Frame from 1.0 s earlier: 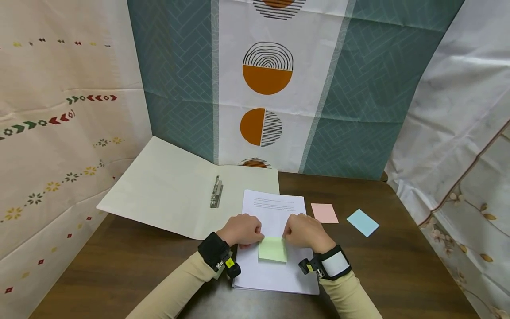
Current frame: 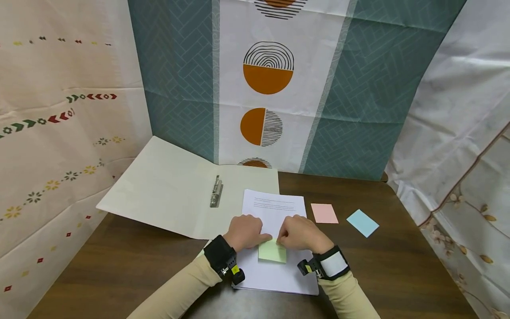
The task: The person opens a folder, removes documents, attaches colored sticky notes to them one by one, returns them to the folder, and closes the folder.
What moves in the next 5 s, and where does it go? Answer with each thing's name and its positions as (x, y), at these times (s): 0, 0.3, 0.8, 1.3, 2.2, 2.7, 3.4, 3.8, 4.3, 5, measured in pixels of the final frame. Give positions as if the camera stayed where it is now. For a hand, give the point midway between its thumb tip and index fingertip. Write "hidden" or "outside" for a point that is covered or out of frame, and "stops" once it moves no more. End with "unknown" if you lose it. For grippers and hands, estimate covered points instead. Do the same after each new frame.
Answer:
right hand: (280, 243) (279, 242) (279, 242) (279, 241) (295, 238) (318, 229) (346, 218) (355, 218) (355, 222) (357, 223)

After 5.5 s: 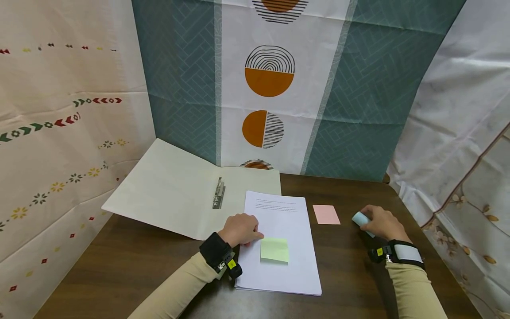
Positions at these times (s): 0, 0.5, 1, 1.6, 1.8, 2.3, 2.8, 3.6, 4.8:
blue sticky note: (361, 220) (357, 211) (344, 210) (330, 207) (325, 206) (309, 203) (294, 205) (275, 207) (273, 201)
left hand: (255, 240) (256, 239) (255, 239) (254, 231) (255, 225) (258, 217) (263, 210) (268, 211) (263, 208)
right hand: (361, 220) (356, 212) (341, 212) (328, 209) (323, 208) (307, 204) (291, 206) (271, 207) (282, 201)

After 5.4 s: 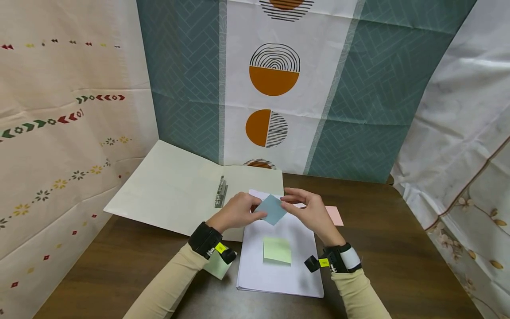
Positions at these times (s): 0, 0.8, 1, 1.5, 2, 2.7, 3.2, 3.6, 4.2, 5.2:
blue sticky note: (272, 210) (274, 219) (275, 208) (275, 219) (281, 208) (275, 201) (274, 199) (273, 199) (270, 197) (281, 205)
peach sticky note pad: hidden hidden hidden hidden hidden hidden hidden hidden (256, 193) (268, 205)
left hand: (263, 216) (264, 219) (265, 218) (260, 230) (267, 215) (267, 207) (267, 206) (264, 205) (261, 206) (270, 217)
right hand: (280, 199) (280, 217) (283, 209) (280, 205) (286, 200) (283, 196) (280, 200) (277, 206) (277, 201) (277, 205)

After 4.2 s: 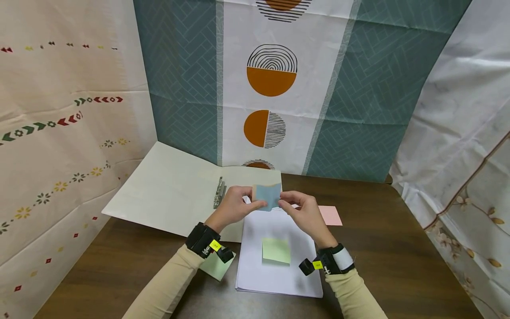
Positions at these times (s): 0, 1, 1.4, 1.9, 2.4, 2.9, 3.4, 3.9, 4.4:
blue sticky note: (269, 197) (280, 205) (284, 199) (283, 196) (288, 194) stops
peach sticky note pad: (254, 193) (267, 205) (264, 203) (260, 197) (257, 194) (256, 194) (244, 210) (222, 247) (219, 260)
left hand: (260, 206) (269, 217) (266, 213) (262, 201) (256, 196) (253, 192) (237, 211) (220, 245) (214, 260)
right hand: (276, 201) (276, 206) (278, 198) (282, 199) (288, 196) stops

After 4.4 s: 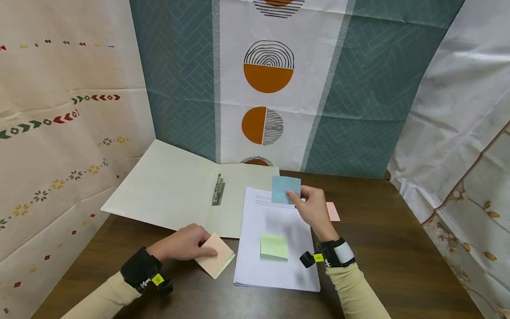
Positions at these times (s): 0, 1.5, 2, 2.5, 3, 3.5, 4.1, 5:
blue sticky note: (286, 190) (283, 189) (277, 191) (272, 198) (268, 203) (265, 202) (269, 209) (270, 216)
left hand: (211, 257) (231, 223) (247, 207) (254, 196) (253, 200) (248, 198) (252, 205) (256, 206)
right hand: (285, 192) (283, 194) (280, 197) (278, 201) (274, 204) (272, 204) (284, 192) (278, 208)

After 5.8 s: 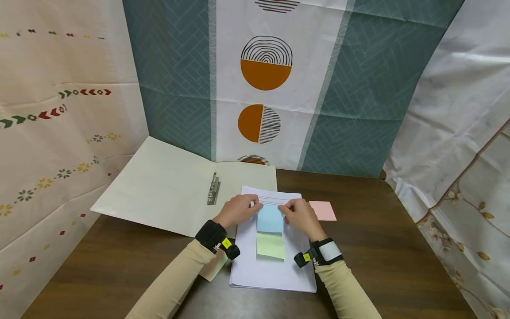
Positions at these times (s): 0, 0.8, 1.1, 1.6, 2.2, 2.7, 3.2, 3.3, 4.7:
blue sticky note: (270, 218) (284, 220) (284, 221) (283, 225) (283, 226) (277, 226) (282, 227) stops
left hand: (257, 209) (270, 210) (270, 212) (268, 215) (266, 216) (266, 215) (266, 216) (266, 216) (282, 217)
right hand: (279, 213) (292, 213) (292, 215) (291, 219) (292, 215) (278, 213) (291, 215) stops

